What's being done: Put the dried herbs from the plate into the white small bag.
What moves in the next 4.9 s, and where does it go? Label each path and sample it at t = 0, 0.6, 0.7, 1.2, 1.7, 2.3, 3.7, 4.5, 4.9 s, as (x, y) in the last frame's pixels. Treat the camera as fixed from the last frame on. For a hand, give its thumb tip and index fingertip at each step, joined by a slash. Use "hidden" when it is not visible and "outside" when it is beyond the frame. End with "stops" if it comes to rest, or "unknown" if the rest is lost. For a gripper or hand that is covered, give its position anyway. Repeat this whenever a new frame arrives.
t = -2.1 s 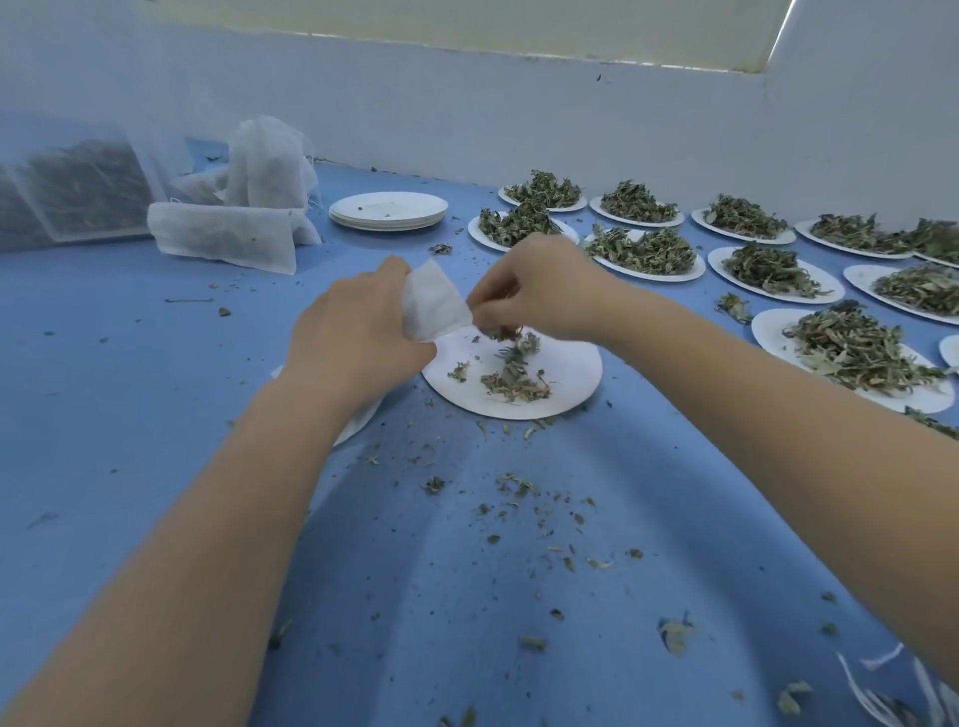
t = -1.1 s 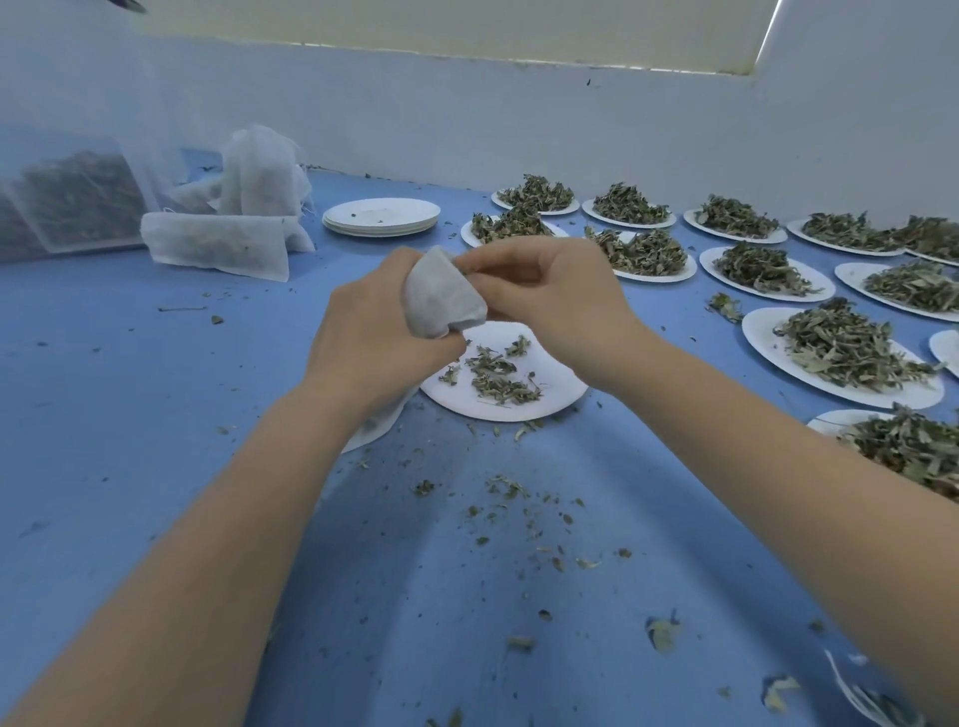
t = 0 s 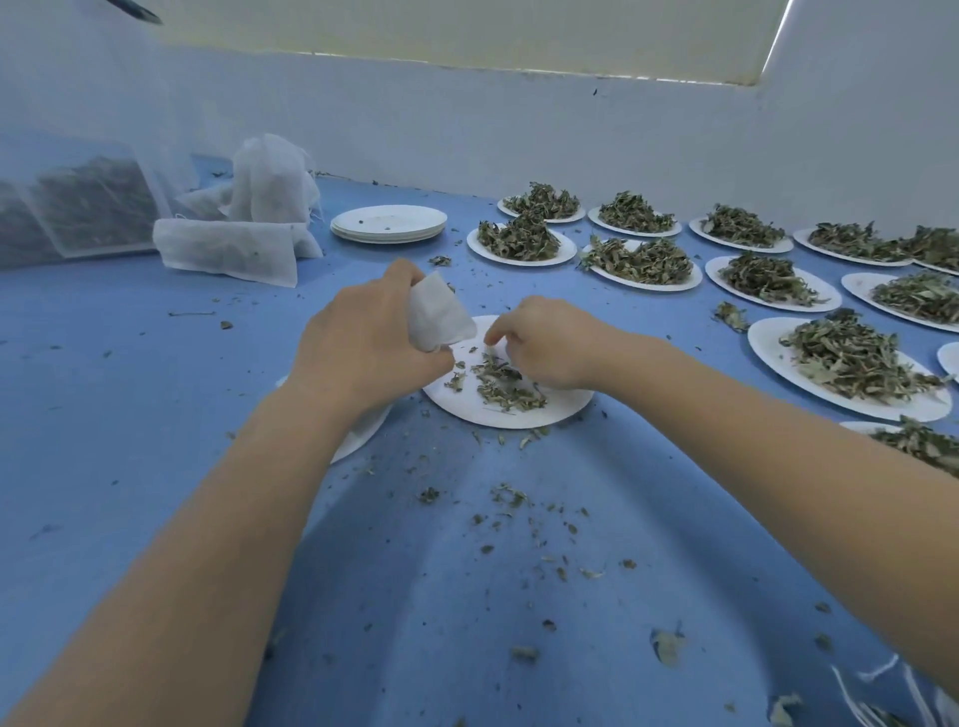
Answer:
small white fabric bag: (436, 316) (429, 318) (431, 320) (426, 320) (429, 324) (432, 326) (422, 310) (408, 328) (368, 279)
white paper plate: (506, 381) (506, 381) (506, 381) (506, 381) (506, 381) (506, 381) (506, 381) (486, 385) (461, 303)
small heap of dried herbs: (506, 387) (498, 389) (504, 385) (512, 386) (504, 395) (515, 408) hidden hidden hidden
left hand: (448, 343)/(422, 286) (443, 341)/(415, 293) (444, 343)/(417, 297) (434, 343)/(415, 306) (435, 347)/(413, 316) (435, 349)/(416, 318) (467, 335)/(438, 297) (446, 332)/(424, 316) (393, 237)/(367, 244)
right hand: (511, 336)/(483, 339) (461, 401)/(449, 400) (464, 396)/(452, 389) (472, 409)/(459, 393) (464, 415)/(471, 375) (473, 409)/(478, 412) (435, 313)/(413, 322) (457, 467)/(537, 325) (420, 355)/(519, 245)

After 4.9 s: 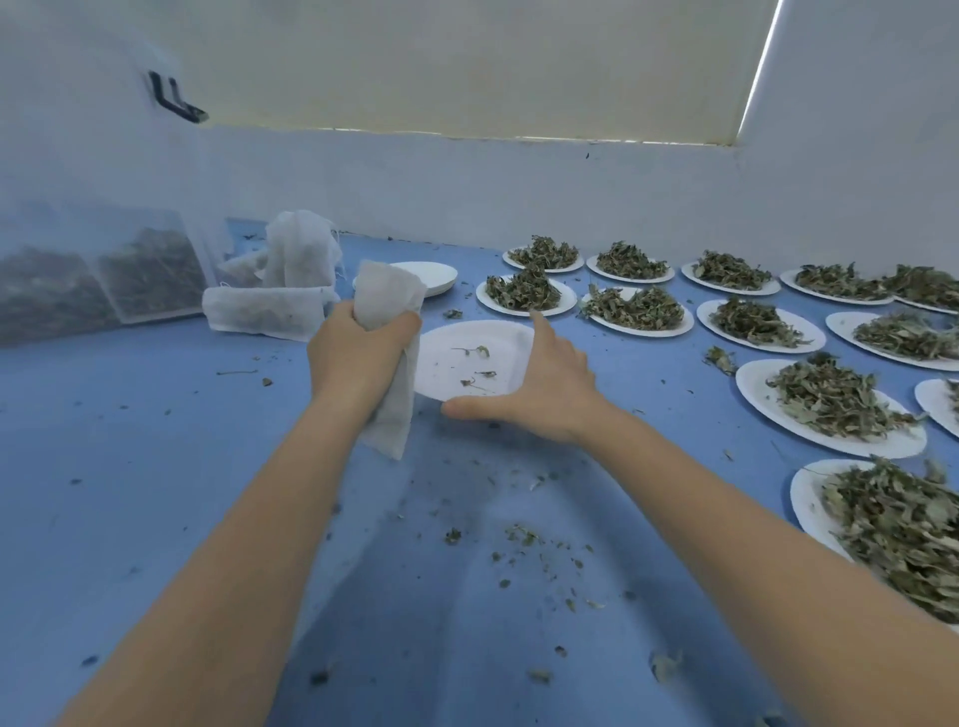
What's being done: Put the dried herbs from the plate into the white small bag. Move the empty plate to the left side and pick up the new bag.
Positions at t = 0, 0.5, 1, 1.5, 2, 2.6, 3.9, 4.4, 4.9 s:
small white fabric bag: (393, 342) (331, 267) (314, 245) (321, 281) stops
white paper plate: (474, 360) (412, 265) (396, 269) (404, 273) stops
white paper plate: (526, 298) (526, 298) (526, 298) (526, 298) (529, 295) (530, 328) (554, 420) stops
heap of dried herbs: (524, 291) (524, 291) (524, 291) (524, 291) (531, 288) (532, 319) (547, 407) stops
left hand: (415, 308)/(392, 312) (343, 286)/(287, 262) (325, 266)/(290, 230) (470, 277)/(450, 237) (510, 293)/(475, 285) (491, 321)/(463, 307) outside outside outside
right hand: (440, 410)/(522, 307) (385, 283)/(460, 231) (367, 287)/(426, 234) (477, 283)/(530, 214) (512, 321)/(560, 260) (515, 364)/(578, 273) outside outside outside

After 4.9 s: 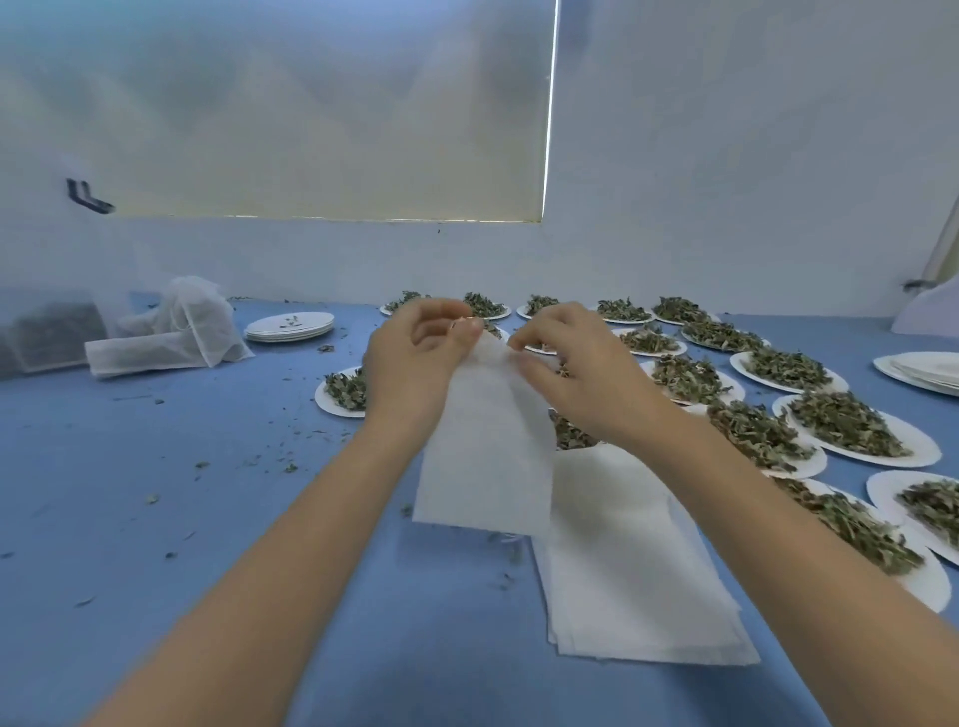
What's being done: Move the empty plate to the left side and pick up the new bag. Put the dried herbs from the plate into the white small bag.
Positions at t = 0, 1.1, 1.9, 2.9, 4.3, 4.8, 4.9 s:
small white fabric bag: (487, 438) (378, 327) (401, 346) (306, 367) (338, 357) stops
left hand: (480, 317)/(471, 308) (401, 286)/(408, 279) (419, 302)/(435, 286) (311, 389)/(306, 347) (347, 380)/(343, 348) stops
right hand: (515, 358)/(505, 344) (391, 306)/(398, 328) (406, 329)/(386, 331) (366, 376)/(384, 357) (347, 341)/(336, 338) (355, 363)/(322, 347) (354, 361)/(327, 344)

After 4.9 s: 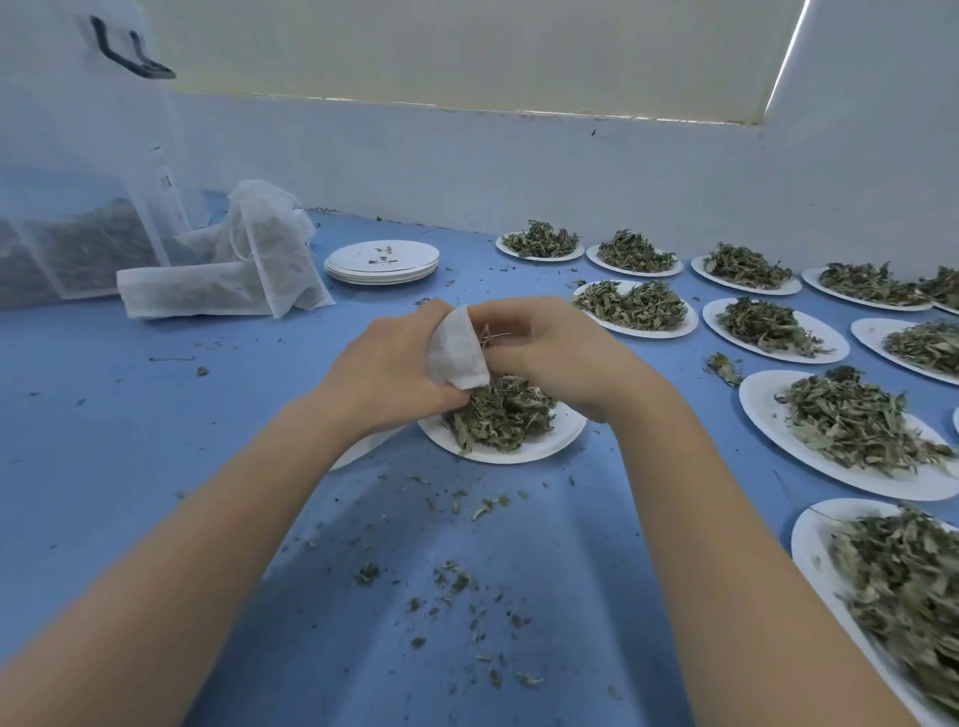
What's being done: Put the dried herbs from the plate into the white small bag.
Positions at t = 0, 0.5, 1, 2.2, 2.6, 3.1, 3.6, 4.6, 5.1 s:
small white fabric bag: (454, 352) (458, 357) (419, 340) (457, 348) (449, 340) (445, 352) (444, 354) (453, 338) (468, 357)
left hand: (466, 389)/(459, 329) (479, 384)/(477, 331) (429, 375)/(423, 323) (472, 384)/(461, 345) (474, 376)/(460, 338) (456, 384)/(450, 334) (452, 387)/(449, 334) (486, 374)/(470, 327) (499, 394)/(483, 351)
right hand: (482, 365)/(441, 330) (472, 356)/(439, 295) (438, 406)/(458, 387) (456, 351)/(436, 322) (458, 346)/(453, 328) (497, 384)/(503, 357) (529, 395)/(512, 389) (476, 349)/(449, 337) (462, 372)/(454, 376)

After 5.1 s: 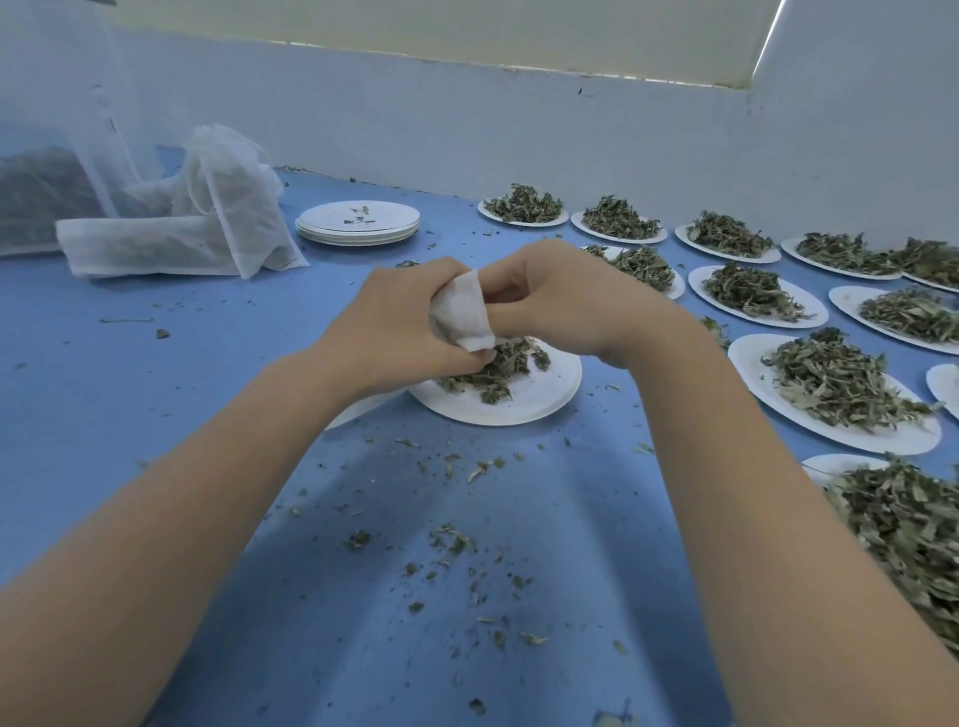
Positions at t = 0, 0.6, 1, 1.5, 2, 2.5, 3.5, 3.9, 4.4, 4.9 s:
small white fabric bag: (460, 313) (447, 303) (417, 294) (420, 310) (429, 321) (425, 302) (444, 310) (458, 311) (433, 296) (396, 279)
pinch of dried herbs: hidden hidden (492, 345) (488, 291) (481, 319) (477, 295) hidden hidden hidden hidden
left hand: (492, 353)/(476, 307) (453, 354)/(454, 299) (420, 339)/(416, 288) (412, 349)/(417, 294) (405, 344)/(422, 286) (441, 346)/(438, 285) (453, 353)/(435, 316) (474, 351)/(468, 310) (451, 344)/(445, 287) (387, 327)/(380, 278)
right hand: (455, 327)/(446, 332) (473, 315)/(444, 289) (466, 360)/(476, 332) (489, 307)/(489, 294) (476, 322)/(474, 316) (477, 318)/(445, 275) (482, 300)/(436, 285) (471, 336)/(448, 329) (452, 305)/(426, 270) (434, 363)/(430, 328)

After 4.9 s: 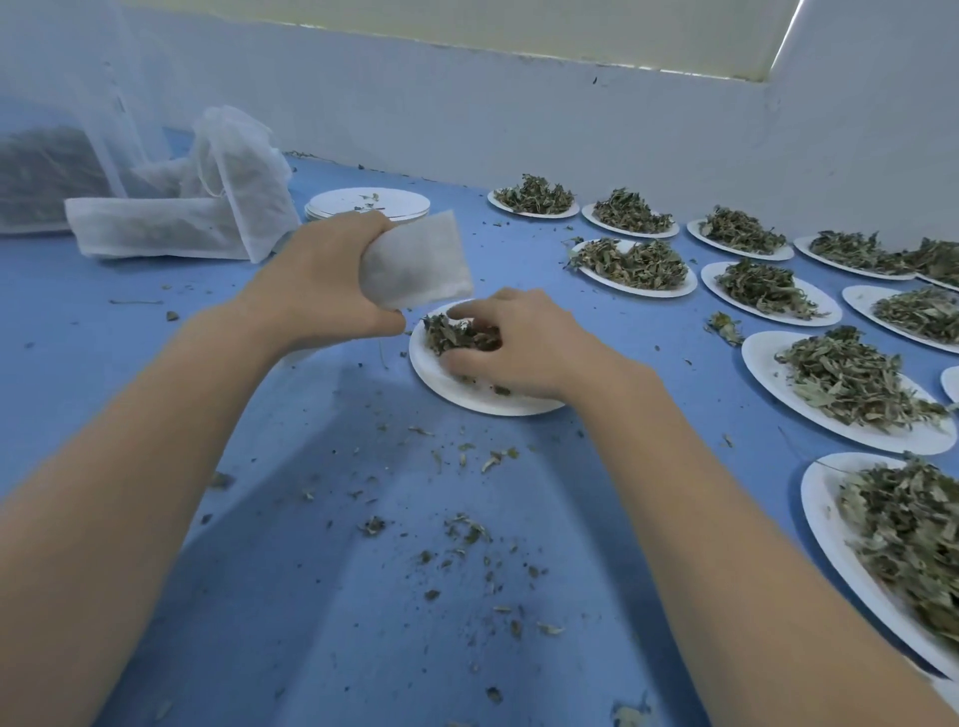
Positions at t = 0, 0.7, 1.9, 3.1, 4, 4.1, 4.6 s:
small white fabric bag: (411, 265) (407, 274) (452, 287) (444, 283) (438, 297) (442, 298) (450, 291)
left hand: (400, 314)/(395, 264) (390, 322)/(381, 274) (479, 332)/(455, 290) (423, 325)/(436, 263) (417, 336)/(430, 278) (423, 339)/(433, 280) (452, 340)/(460, 278)
right hand: (447, 352)/(442, 317) (459, 351)/(433, 341) (476, 289)/(451, 267) (505, 283)/(503, 273) (514, 280)/(510, 274) (508, 276)/(501, 266) (503, 312)/(448, 273)

